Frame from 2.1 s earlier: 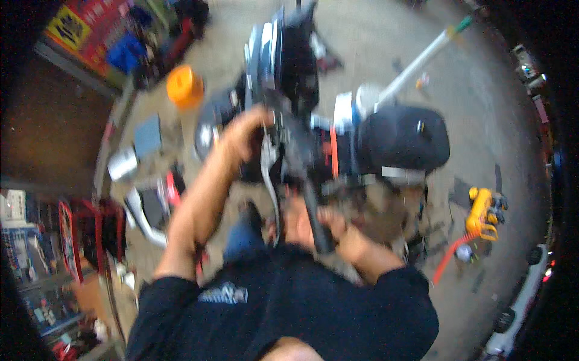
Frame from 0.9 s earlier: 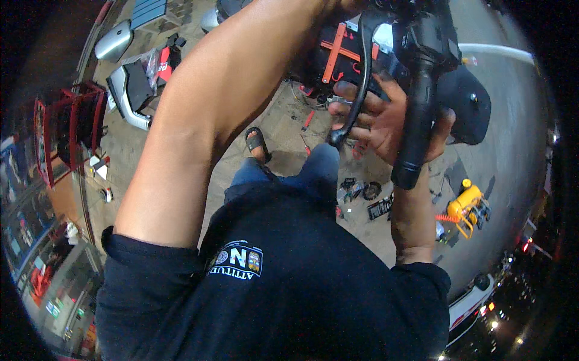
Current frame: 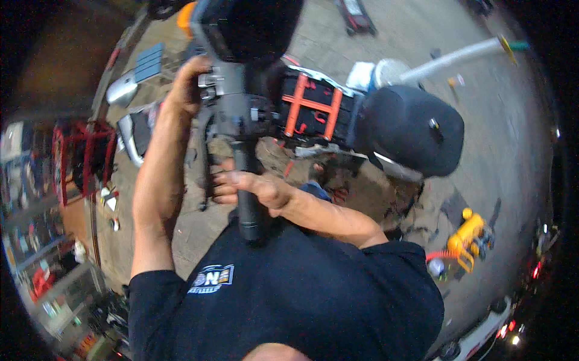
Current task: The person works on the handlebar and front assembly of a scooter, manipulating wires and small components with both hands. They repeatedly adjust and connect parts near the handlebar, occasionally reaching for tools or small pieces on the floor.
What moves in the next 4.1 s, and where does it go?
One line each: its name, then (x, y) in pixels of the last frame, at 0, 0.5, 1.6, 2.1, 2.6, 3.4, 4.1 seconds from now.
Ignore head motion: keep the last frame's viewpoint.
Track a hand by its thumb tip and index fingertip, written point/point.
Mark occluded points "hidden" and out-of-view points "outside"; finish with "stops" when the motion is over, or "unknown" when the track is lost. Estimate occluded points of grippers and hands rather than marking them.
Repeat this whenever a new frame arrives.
scooter brake lever: (204, 158) (198, 165) (209, 161) (213, 156) (218, 151) (223, 149) (222, 147)
left hand: (205, 65)/(214, 61) (183, 70)/(207, 57) (206, 71)/(224, 63) (215, 68)/(227, 61) (222, 66)/(229, 64) (231, 63)/(237, 59) (231, 63)/(247, 63)
right hand: (229, 177)/(213, 175) (211, 179)/(202, 184) (234, 147)/(212, 163) (233, 155)/(211, 166) (240, 155)/(220, 153) (252, 149)/(231, 143) (251, 148)/(225, 147)

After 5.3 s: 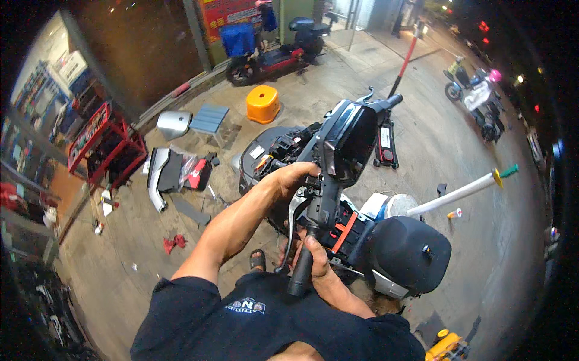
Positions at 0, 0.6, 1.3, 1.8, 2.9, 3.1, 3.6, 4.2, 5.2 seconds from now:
left hand: (320, 173)/(326, 177) (328, 172)/(335, 177) (340, 166)/(346, 169) (339, 159)/(343, 159) (331, 170)/(336, 176) (329, 172)/(336, 177) (322, 173)/(327, 178) (317, 173)/(322, 178) (316, 172)/(321, 175)
right hand: (311, 238)/(287, 225) (329, 234)/(293, 229) (341, 236)/(298, 220) (320, 232)/(289, 230) (331, 233)/(298, 225) (326, 240)/(290, 229) (313, 244)/(279, 232) (308, 245)/(279, 231) (301, 254)/(277, 241)

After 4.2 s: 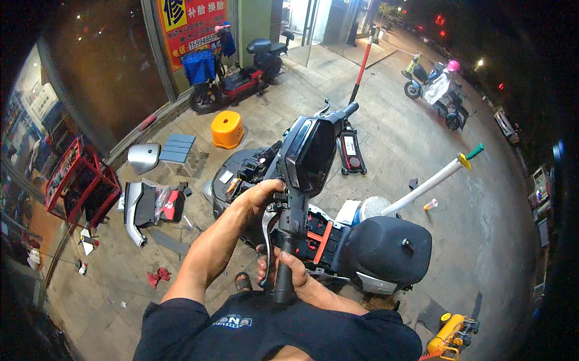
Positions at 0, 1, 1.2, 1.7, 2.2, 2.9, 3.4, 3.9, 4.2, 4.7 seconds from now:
scooter brake lever: (269, 244) (267, 247) (263, 248) (264, 247) (265, 246) (254, 245) (254, 251) (257, 254) (249, 246) (248, 247)
left hand: (284, 188)/(290, 192) (282, 187)/(288, 190) (282, 188)/(288, 191) (279, 187)/(283, 184) (279, 186)/(284, 187) (269, 184)/(274, 183) (256, 175)/(266, 176) (250, 169)/(262, 174) (246, 168)/(256, 170) (242, 169)/(252, 171)
right hand: (285, 256)/(257, 248) (281, 266)/(256, 258) (282, 266)/(258, 259) (278, 269)/(257, 263) (278, 253)/(261, 254) (276, 249)/(258, 241) (267, 244)/(249, 244) (268, 240)/(245, 242) (272, 252)/(247, 254) (263, 254)/(251, 257)

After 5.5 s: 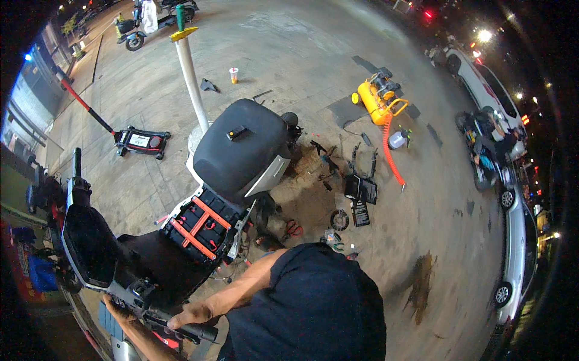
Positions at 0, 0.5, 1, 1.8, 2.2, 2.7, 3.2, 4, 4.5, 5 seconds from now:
scooter brake lever: (169, 329) (166, 331) (167, 331) (176, 328) (175, 325) (177, 323) (175, 324) (179, 317) (189, 304) (175, 313)
left hand: (104, 292)/(112, 279) (102, 290)/(110, 277) (106, 297)/(110, 282) (124, 294)/(123, 286) (126, 288)/(129, 280) (132, 283)/(132, 277) (134, 279)/(133, 272) (136, 277)/(134, 272) (127, 275)/(130, 268) (129, 273)/(131, 267)
right hand: (168, 322)/(175, 336) (164, 317)/(169, 335) (167, 320)/(170, 335) (195, 317)/(189, 329) (203, 312)/(192, 326) (202, 309)/(192, 323) (206, 315)/(195, 331) (213, 312)/(201, 327) (200, 303)/(199, 322) (182, 307)/(184, 319)

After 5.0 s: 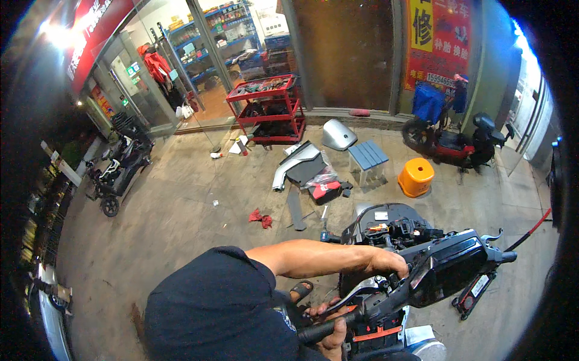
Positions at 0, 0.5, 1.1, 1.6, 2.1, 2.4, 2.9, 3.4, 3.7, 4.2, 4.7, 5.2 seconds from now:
left hand: (402, 278)/(404, 280) (406, 281)/(405, 285) (406, 281)/(406, 286) (406, 283)/(408, 285) (408, 283)/(409, 284) (408, 282)/(408, 285) (406, 282)/(408, 285) (400, 278)/(402, 281) (400, 276)/(398, 278) (399, 275)/(403, 265) (400, 274)/(408, 264) (398, 275)/(405, 259)

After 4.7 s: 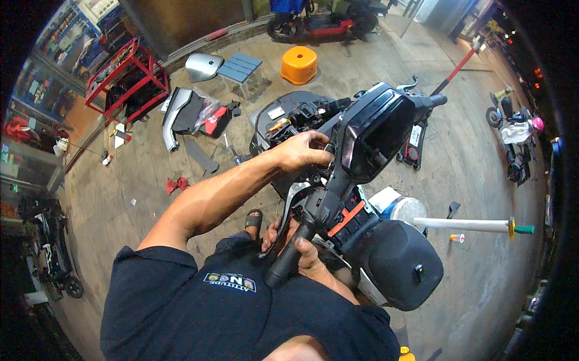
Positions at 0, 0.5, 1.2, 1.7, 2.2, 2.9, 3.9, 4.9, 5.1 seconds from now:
scooter brake lever: (285, 217) (284, 216) (273, 213) (277, 216) (276, 215) (276, 210) (271, 212) stops
left hand: (327, 160)/(330, 146) (326, 161)/(324, 142) (308, 149)/(316, 136) (307, 144)/(315, 134) (307, 146)/(316, 136) (306, 139)/(315, 133) (312, 150)/(319, 136) (333, 158)/(337, 138) (315, 155)/(318, 131)
right hand: (299, 244)/(269, 217) (297, 245)/(269, 220) (278, 219)/(256, 214) (280, 214)/(256, 217) (279, 217)/(257, 212) (284, 215)/(258, 216) (280, 229)/(267, 215) (327, 194)/(343, 155) (322, 196)/(335, 153)

